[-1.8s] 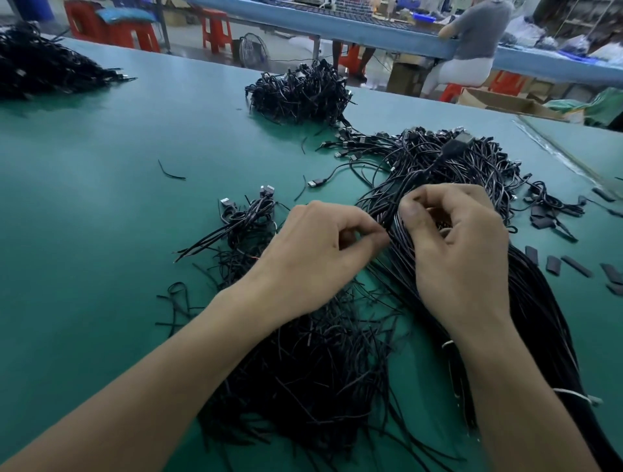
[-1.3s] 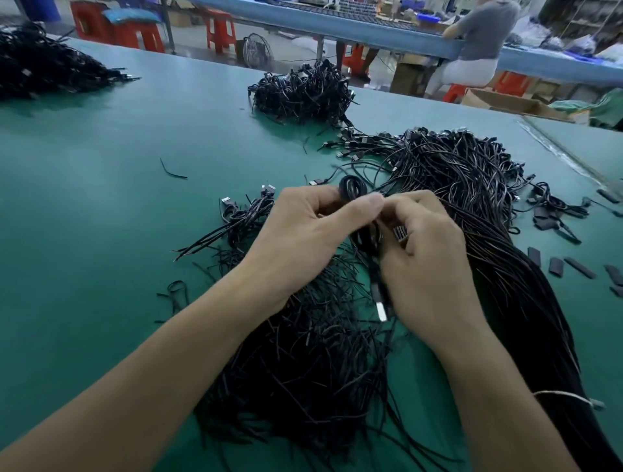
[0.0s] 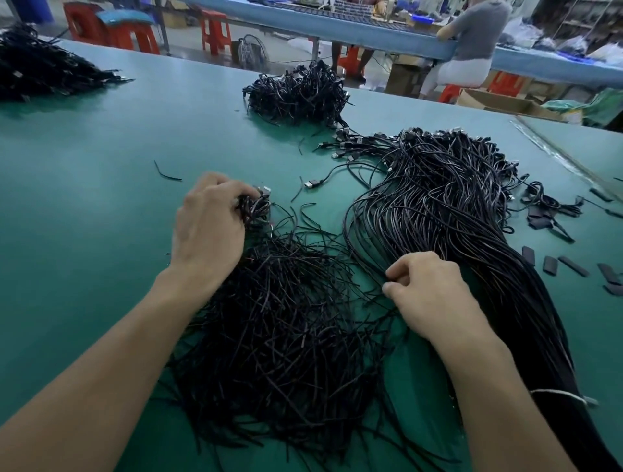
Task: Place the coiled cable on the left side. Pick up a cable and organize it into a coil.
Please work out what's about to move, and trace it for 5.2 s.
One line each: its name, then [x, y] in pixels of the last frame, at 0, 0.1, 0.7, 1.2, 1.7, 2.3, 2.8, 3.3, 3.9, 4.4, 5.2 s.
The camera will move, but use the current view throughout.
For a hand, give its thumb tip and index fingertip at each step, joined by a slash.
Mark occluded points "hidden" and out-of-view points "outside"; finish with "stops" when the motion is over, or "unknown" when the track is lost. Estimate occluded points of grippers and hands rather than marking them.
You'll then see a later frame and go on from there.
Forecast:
black USB cable: hidden hidden [387, 254] [297, 225] [327, 213] [341, 233] [332, 191] [357, 212] [364, 187] [367, 199] [339, 249]
left hand: [226, 208]/[260, 190] [214, 214]/[254, 196] [288, 232]/[305, 187] [322, 235]/[359, 187] [289, 155]/[281, 166] [336, 216]/[325, 227] [274, 145]/[262, 170] [340, 212]/[324, 215] [321, 151]/[313, 167] [356, 156]/[387, 233] [374, 208]/[354, 285]
right hand: [384, 279]/[384, 272] [391, 278]/[394, 263] [391, 259]/[388, 270] [296, 249]/[283, 240] [394, 245]/[407, 276] [320, 235]/[340, 271] [418, 235]/[416, 266] [331, 235]/[366, 169] [427, 193]/[405, 216] [381, 218]/[375, 234] [359, 203]/[377, 237]

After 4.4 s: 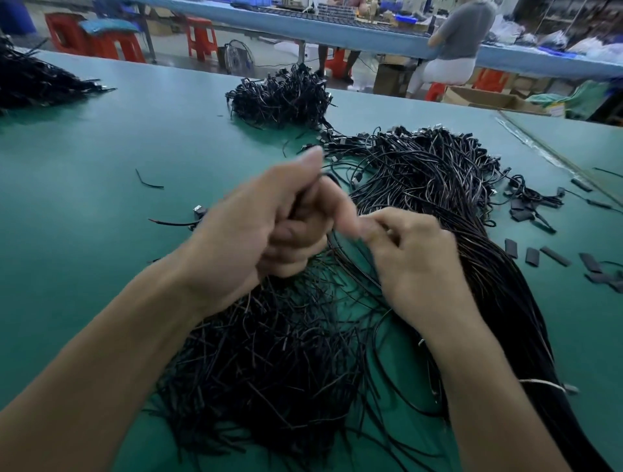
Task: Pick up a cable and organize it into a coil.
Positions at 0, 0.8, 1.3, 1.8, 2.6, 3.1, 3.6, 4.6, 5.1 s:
black USB cable: [339, 200] [310, 250] [288, 214] [311, 238] [308, 253] [328, 250] [319, 250] [314, 225] [302, 205]
left hand: [320, 157]/[352, 233] [344, 208]/[326, 285] [289, 144]/[341, 144] [344, 199]/[335, 260] [337, 198]/[344, 266] [341, 193]/[279, 244] [334, 183]/[311, 241] [313, 182]/[279, 243] [300, 167]/[263, 220]
right hand: [357, 218]/[353, 234] [325, 204]/[348, 237] [297, 240]/[316, 283] [352, 190]/[357, 223] [324, 228]/[340, 235] [334, 226]/[347, 230] [329, 220]/[340, 216] [314, 286]/[332, 247] [288, 309]/[295, 311]

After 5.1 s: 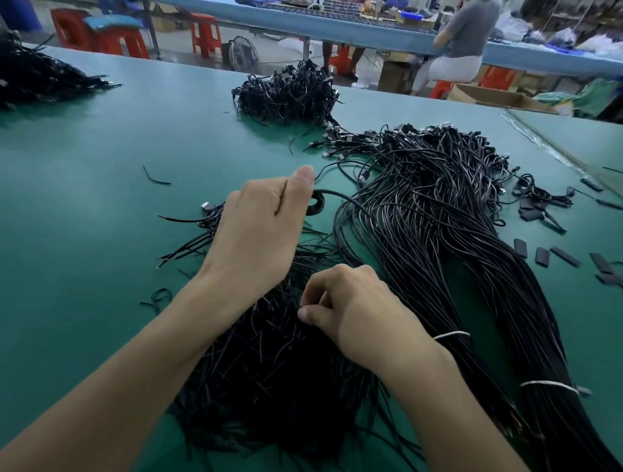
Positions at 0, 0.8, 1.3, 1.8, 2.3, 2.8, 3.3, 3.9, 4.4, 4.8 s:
black USB cable: [313, 202] [340, 205] [316, 187] [312, 251] [331, 256] [335, 273] [327, 258] [347, 197] [356, 195] [343, 207]
black twist tie: hidden [313, 165] [292, 184] [304, 206] [338, 244] [341, 238] [344, 233] [343, 203] hidden hidden
left hand: [312, 163]/[275, 217] [331, 158]/[320, 239] [294, 143]/[336, 190] [321, 209]/[311, 263] [358, 286]/[337, 281] [363, 297]/[337, 293] [357, 249]/[350, 268] [350, 210]/[369, 187] [364, 213]/[350, 178] [344, 211]/[349, 201]
right hand: [296, 307]/[303, 309] [359, 195]/[371, 196] [312, 228]/[313, 222] [314, 232]/[312, 230] [341, 252]/[341, 249] [331, 257]/[333, 257] [343, 224]/[339, 229] [351, 203]/[340, 207] [357, 204]/[349, 220] [359, 203]/[353, 218]

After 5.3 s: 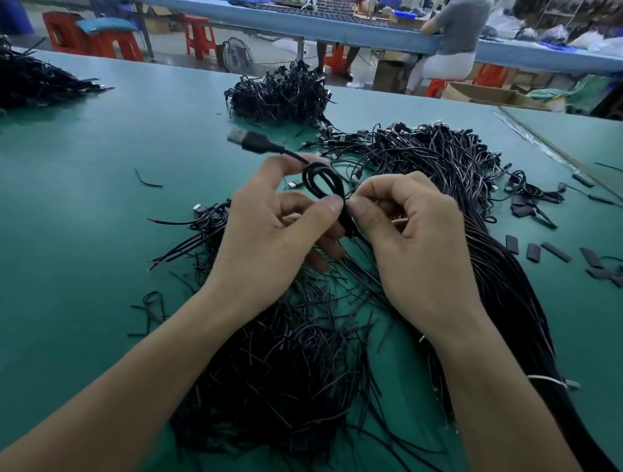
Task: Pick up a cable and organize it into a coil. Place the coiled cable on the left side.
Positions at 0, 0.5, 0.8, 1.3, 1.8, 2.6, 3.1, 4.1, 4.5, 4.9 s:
black USB cable: [335, 198] [348, 198] [336, 190] [338, 198] [358, 189] [257, 179] [225, 209] [218, 213] [213, 216] [213, 216]
black USB cable: hidden hidden hidden hidden hidden hidden hidden [292, 222] [339, 222] [328, 231]
left hand: [336, 198]/[327, 171] [345, 198]/[356, 232] [330, 196]/[334, 239] [341, 211]/[362, 182] [339, 225]/[371, 236] [266, 185]/[250, 168] [230, 213]/[230, 198] [223, 142]/[273, 225] [329, 208]/[301, 231] [335, 234]/[324, 232]
right hand: [348, 200]/[345, 203] [358, 193]/[351, 205] [346, 192]/[346, 196] [341, 208]/[338, 216] [368, 188]/[364, 193] [364, 243]/[365, 239] [378, 279]/[384, 271] [356, 236]/[371, 267] [386, 247]/[367, 248] [347, 213]/[356, 258]

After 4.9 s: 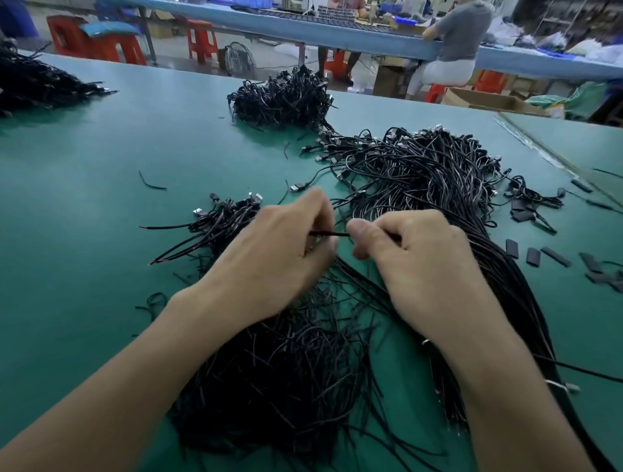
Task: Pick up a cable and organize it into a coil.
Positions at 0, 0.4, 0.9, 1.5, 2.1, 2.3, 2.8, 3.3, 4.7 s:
black USB cable: [331, 234] [336, 209] [326, 190] [356, 213] [290, 246] [319, 270] [295, 233] [310, 257] [327, 258]
left hand: [338, 237]/[328, 235] [307, 182]/[308, 191] [287, 185]/[287, 193] [355, 210]/[365, 270] [305, 169]/[344, 182] [356, 232]/[370, 272] [317, 165]/[368, 186] [333, 232]/[337, 289] [352, 205]/[314, 259]
right hand: [351, 216]/[358, 261] [378, 245]/[372, 255] [373, 206]/[364, 235] [364, 199]/[353, 220] [311, 259]/[327, 291] [335, 247]/[347, 254] [317, 242]/[343, 285] [321, 231]/[346, 250] [340, 232]/[358, 241]

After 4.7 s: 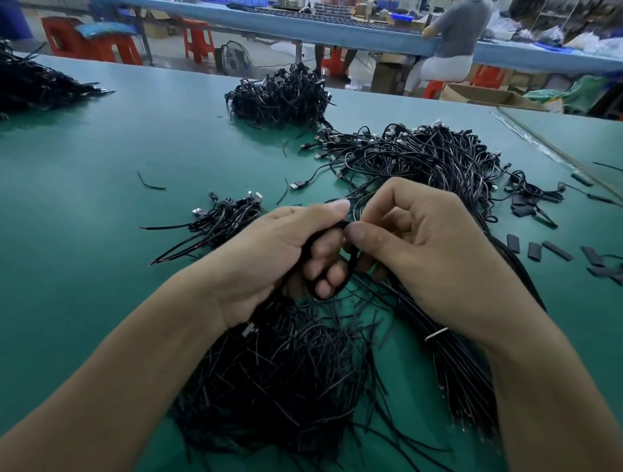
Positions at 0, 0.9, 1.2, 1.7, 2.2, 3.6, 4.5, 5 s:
black USB cable: [329, 255] [327, 235] [295, 198] [303, 209] [301, 206] [327, 213] [306, 245] [318, 255]
black twist tie: hidden hidden hidden hidden hidden [291, 181] [283, 199] [320, 211]
left hand: [353, 201]/[316, 256] [333, 180]/[309, 247] [295, 164]/[280, 223] [304, 170]/[280, 228] [296, 170]/[283, 229] [328, 169]/[328, 238] [308, 191]/[294, 248] [325, 225]/[340, 285]
right hand: [342, 229]/[360, 238] [331, 211]/[341, 220] [314, 316]/[330, 284] [293, 320]/[303, 309] [296, 319]/[298, 320] [331, 206]/[327, 200] [314, 238]/[299, 231] [325, 248]/[318, 211]

